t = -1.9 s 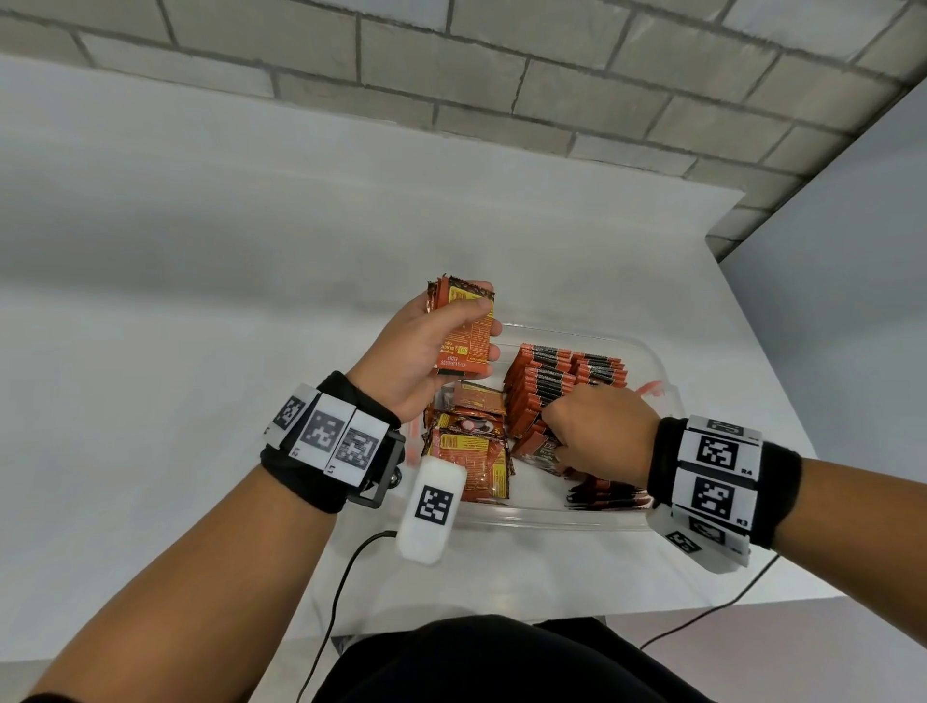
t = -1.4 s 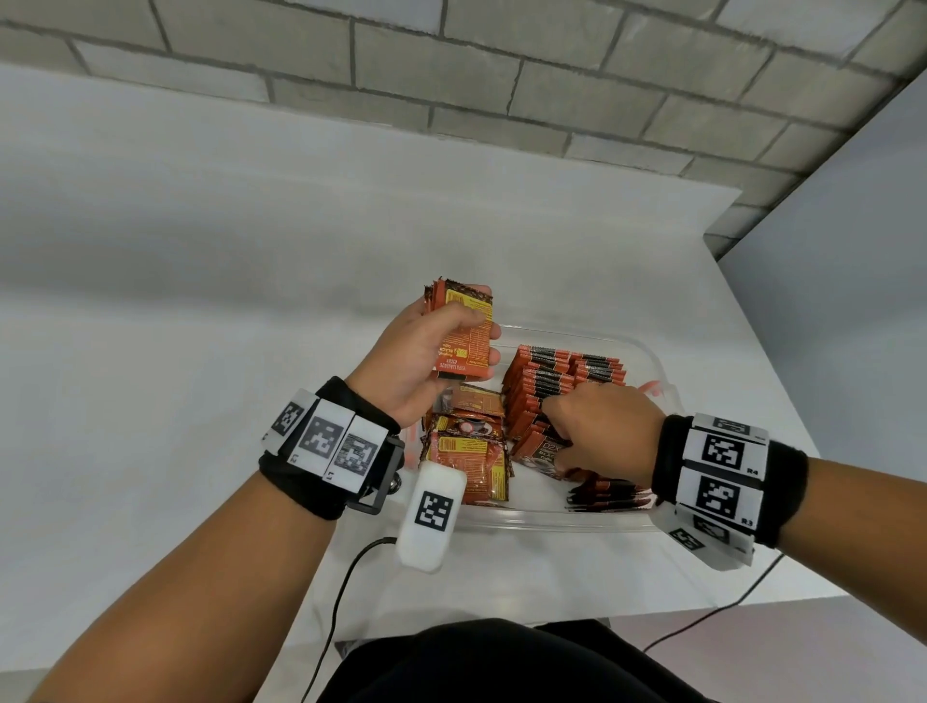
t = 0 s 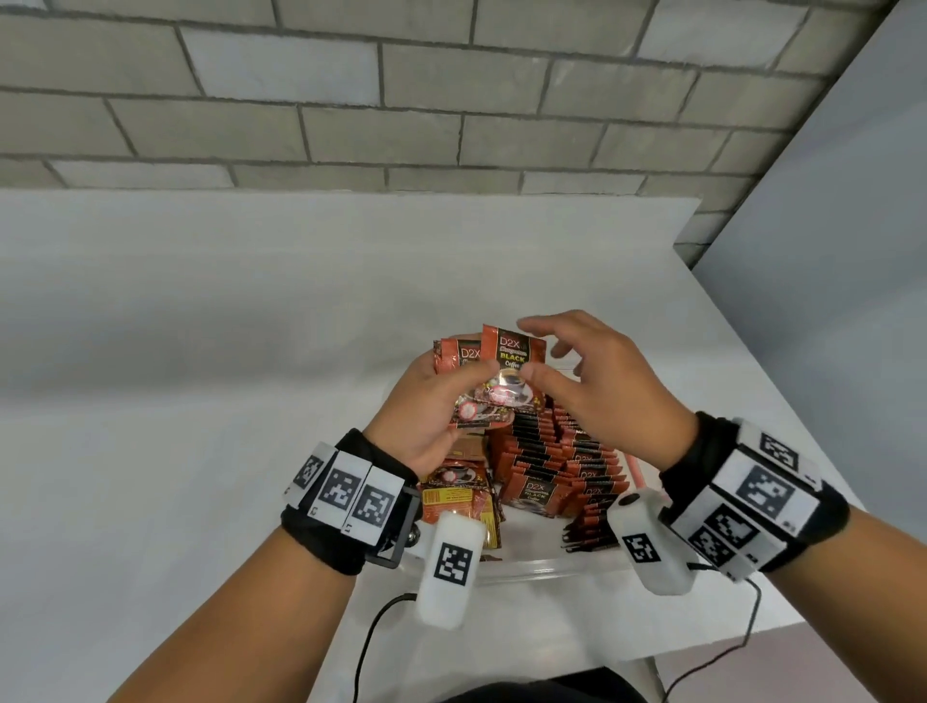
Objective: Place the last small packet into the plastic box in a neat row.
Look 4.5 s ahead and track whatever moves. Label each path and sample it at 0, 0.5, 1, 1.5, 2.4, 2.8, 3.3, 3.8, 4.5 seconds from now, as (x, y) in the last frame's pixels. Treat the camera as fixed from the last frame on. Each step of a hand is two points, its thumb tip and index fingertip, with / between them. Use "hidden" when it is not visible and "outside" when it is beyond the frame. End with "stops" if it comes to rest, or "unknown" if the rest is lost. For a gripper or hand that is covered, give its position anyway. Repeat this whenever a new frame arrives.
stack of orange coffee packets: (463, 380) (438, 373) (425, 388) (415, 390) (422, 388) (446, 400) (478, 417) (439, 382) (431, 391)
orange and black coffee packet: (511, 367) (529, 492) (525, 497) (521, 500) (527, 499) (536, 500) (536, 500) hidden hidden
orange and black coffee packet: hidden hidden hidden hidden hidden hidden (528, 392) (529, 498) (528, 504)
left hand: (501, 366)/(512, 356) (446, 321)/(453, 334) (435, 340)/(439, 349) (427, 350)/(433, 356) (434, 350)/(443, 355) (446, 364)/(467, 364) (496, 342)/(524, 372) (440, 332)/(464, 343) (440, 342)/(462, 351)
right hand: (520, 363)/(513, 320) (536, 478)/(541, 485) (559, 470)/(558, 484) (547, 477)/(553, 489) (548, 482)/(556, 480) (532, 430)/(555, 427) (546, 381)/(541, 362) (547, 494)/(548, 492) (556, 486)/(565, 495)

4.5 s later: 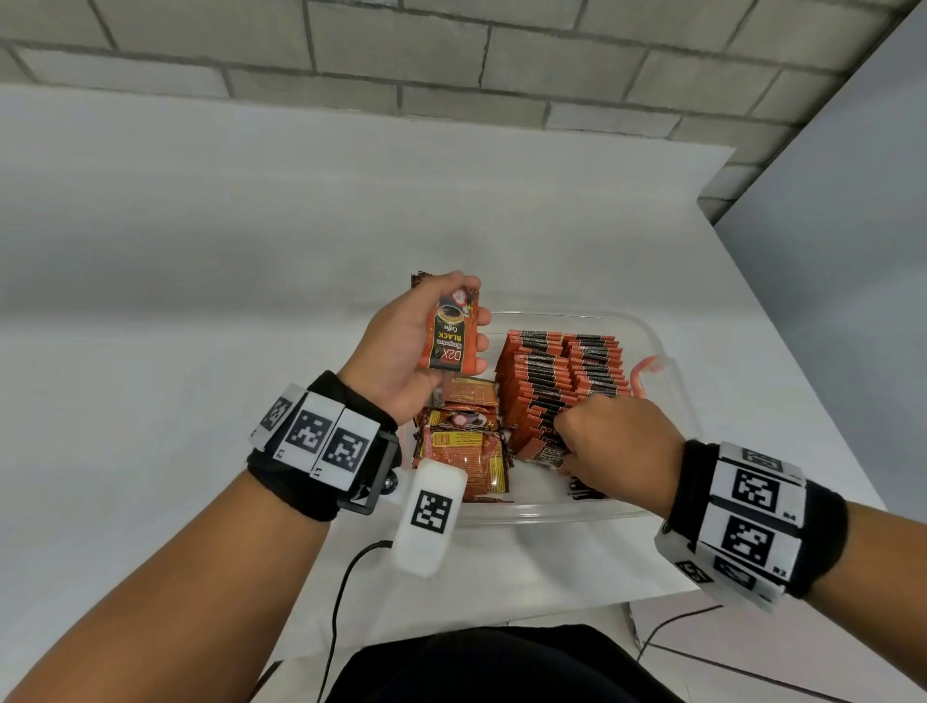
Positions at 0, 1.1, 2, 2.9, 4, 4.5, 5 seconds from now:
stack of orange coffee packets: (452, 328) (458, 340) (464, 339) (485, 345) (463, 325) (438, 339) (436, 340)
orange and black coffee packet: hidden hidden hidden (532, 356) (569, 361) (545, 458) (538, 458)
left hand: (464, 274)/(487, 286) (474, 286)/(492, 293) (482, 287)/(500, 292) (533, 322)/(538, 314) (480, 300)/(499, 280) (450, 314)/(472, 292) (451, 316)/(470, 295)
right hand: (570, 434)/(580, 443) (560, 447)/(584, 428) (567, 429)/(573, 420) (529, 333)/(524, 289) (592, 360)/(599, 351) (568, 437)/(568, 444) (563, 430)/(567, 439)

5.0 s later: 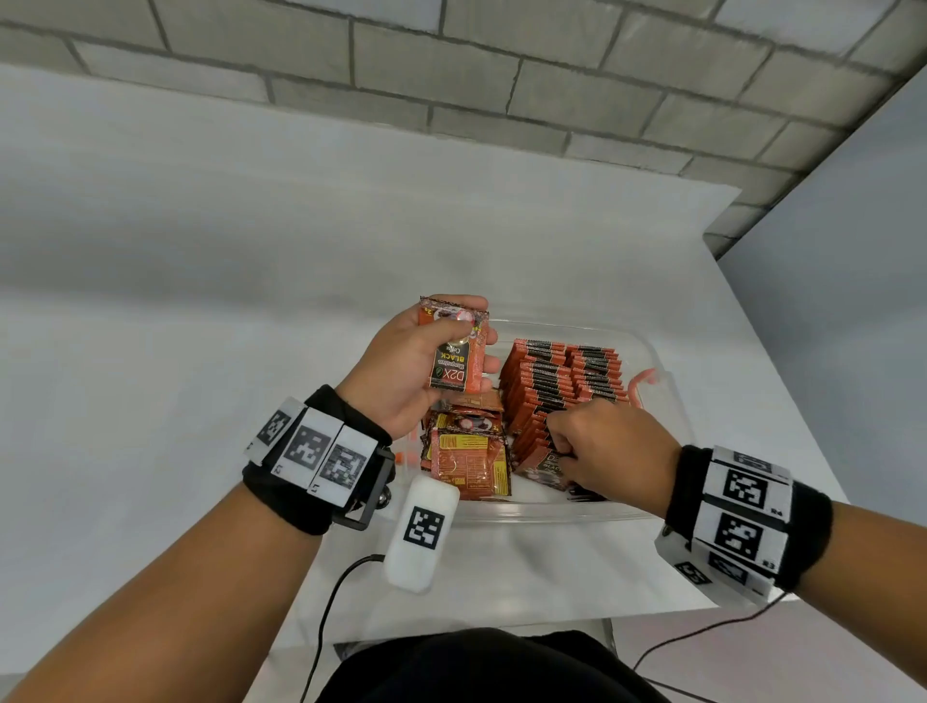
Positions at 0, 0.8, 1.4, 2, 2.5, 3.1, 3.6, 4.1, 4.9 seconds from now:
stack of orange coffee packets: (455, 345) (498, 349) (555, 328) (554, 466) (555, 471) (549, 469) (553, 471) (558, 471) hidden
left hand: (471, 323)/(491, 305) (505, 328)/(511, 317) (555, 363)/(548, 349) (536, 354)/(518, 385) (538, 366)/(518, 386) (539, 373)/(533, 392) (548, 374)/(545, 390) (378, 292)/(382, 294) (410, 389)/(413, 384)
right hand: (567, 443)/(571, 451) (542, 339)/(542, 316) (577, 318)/(574, 299) (572, 460)/(563, 457) (580, 447)/(588, 458) (576, 449)/(572, 456) (572, 454)/(573, 446) (506, 383)/(511, 364) (454, 426)/(452, 403)

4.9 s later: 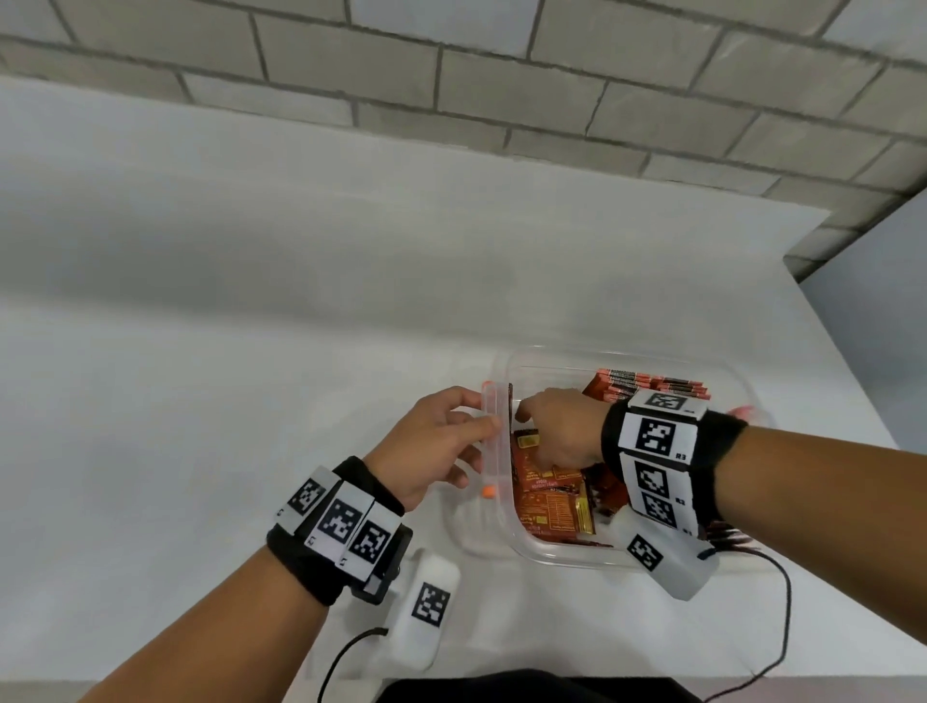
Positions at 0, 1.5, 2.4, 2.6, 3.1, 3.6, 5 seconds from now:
bunch of orange and yellow coffee packets: (546, 477) (546, 497) (595, 427) (671, 345) (662, 336) (651, 342) (630, 314)
left hand: (499, 419)/(499, 414) (499, 419)/(500, 410) (465, 340)/(469, 350) (597, 315)/(573, 312) (678, 331)/(689, 322) (669, 351)/(679, 319) (649, 334)/(670, 307)
right hand: (534, 457)/(529, 431) (545, 521)/(510, 460) (574, 430)/(554, 401) (660, 343)/(643, 315) (735, 327)/(713, 282) (744, 320)/(731, 313) (696, 345)/(671, 330)

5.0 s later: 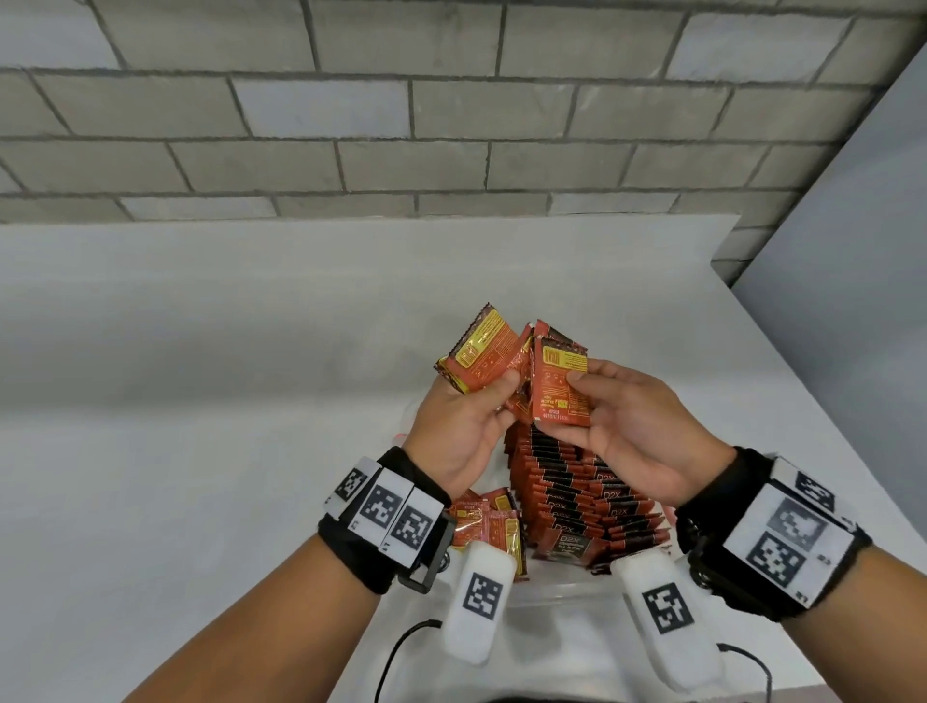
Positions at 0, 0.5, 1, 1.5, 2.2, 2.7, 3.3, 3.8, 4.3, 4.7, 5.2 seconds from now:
bunch of orange and yellow coffee packets: (492, 358) (523, 386) (556, 381) (508, 396) (523, 419) (525, 412) (504, 396) (479, 387) (475, 393) (478, 397) (479, 403)
orange and black coffee packet: hidden hidden hidden hidden hidden hidden (538, 397) (577, 485) (557, 544) (557, 550) (558, 553)
left hand: (515, 373)/(528, 346) (524, 370)/(536, 362) (531, 381)/(545, 374) (524, 382)/(545, 374) (542, 402)/(557, 394) (541, 406)/(549, 395) (536, 402)/(546, 358) (507, 366)/(517, 345) (502, 379)/(513, 353) (506, 380)/(518, 355) (493, 389)/(513, 373)
right hand: (565, 375)/(546, 363) (569, 376)/(552, 360) (572, 372)/(561, 355) (519, 391)/(530, 319) (493, 474)/(503, 362) (497, 450)/(516, 348) (553, 434)/(551, 407) (589, 467)/(584, 457) (582, 525)/(584, 530) (582, 523)/(569, 523) (568, 550)/(579, 520)

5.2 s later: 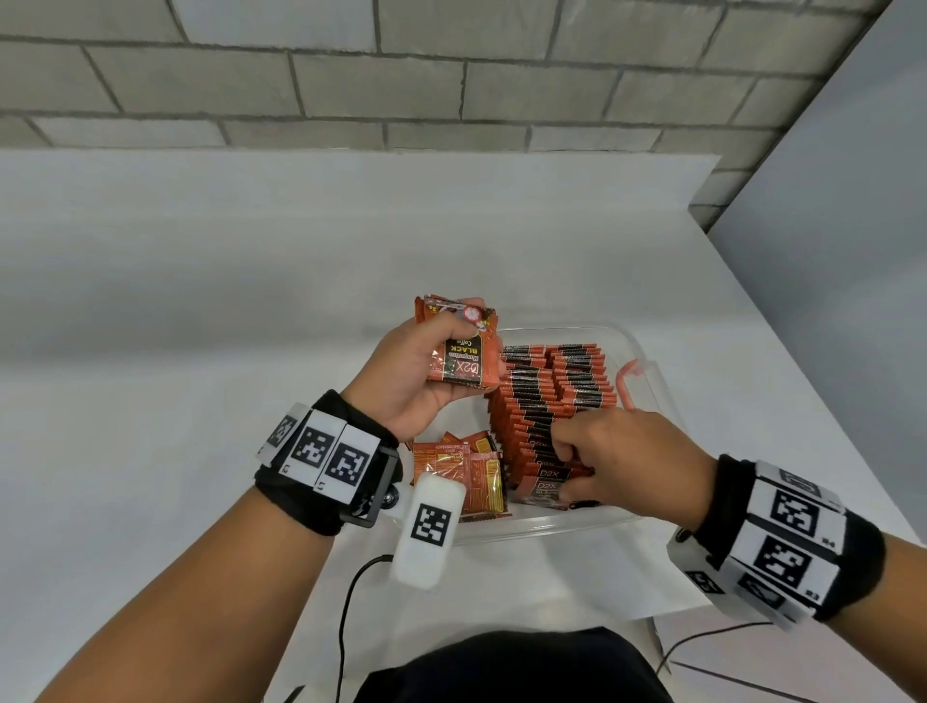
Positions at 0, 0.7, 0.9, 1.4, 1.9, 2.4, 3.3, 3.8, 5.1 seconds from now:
bunch of orange and yellow coffee packets: (461, 342) (469, 348) (466, 345) (474, 334) (472, 339) (456, 324) (457, 337) (471, 349) (423, 342)
orange and black coffee packet: hidden (524, 297) (522, 302) (535, 294) (527, 366) (544, 486) (544, 487) (543, 491) hidden
orange and black coffee packet: hidden hidden hidden hidden hidden hidden hidden (505, 358) (541, 494)
left hand: (475, 327)/(495, 310) (483, 298)/(517, 318) (507, 323)/(516, 322) (521, 337)/(528, 311) (515, 354)/(521, 306) (478, 300)/(497, 284) (465, 322)/(493, 292) (518, 352)/(519, 308) (439, 316)/(462, 295)
right hand: (550, 486)/(561, 456) (547, 306)/(566, 299) (549, 310)/(564, 297) (540, 310)/(543, 306) (541, 342)/(521, 320) (569, 473)/(568, 474) (560, 495)/(577, 477) (520, 342)/(514, 314) (557, 483)/(550, 486)

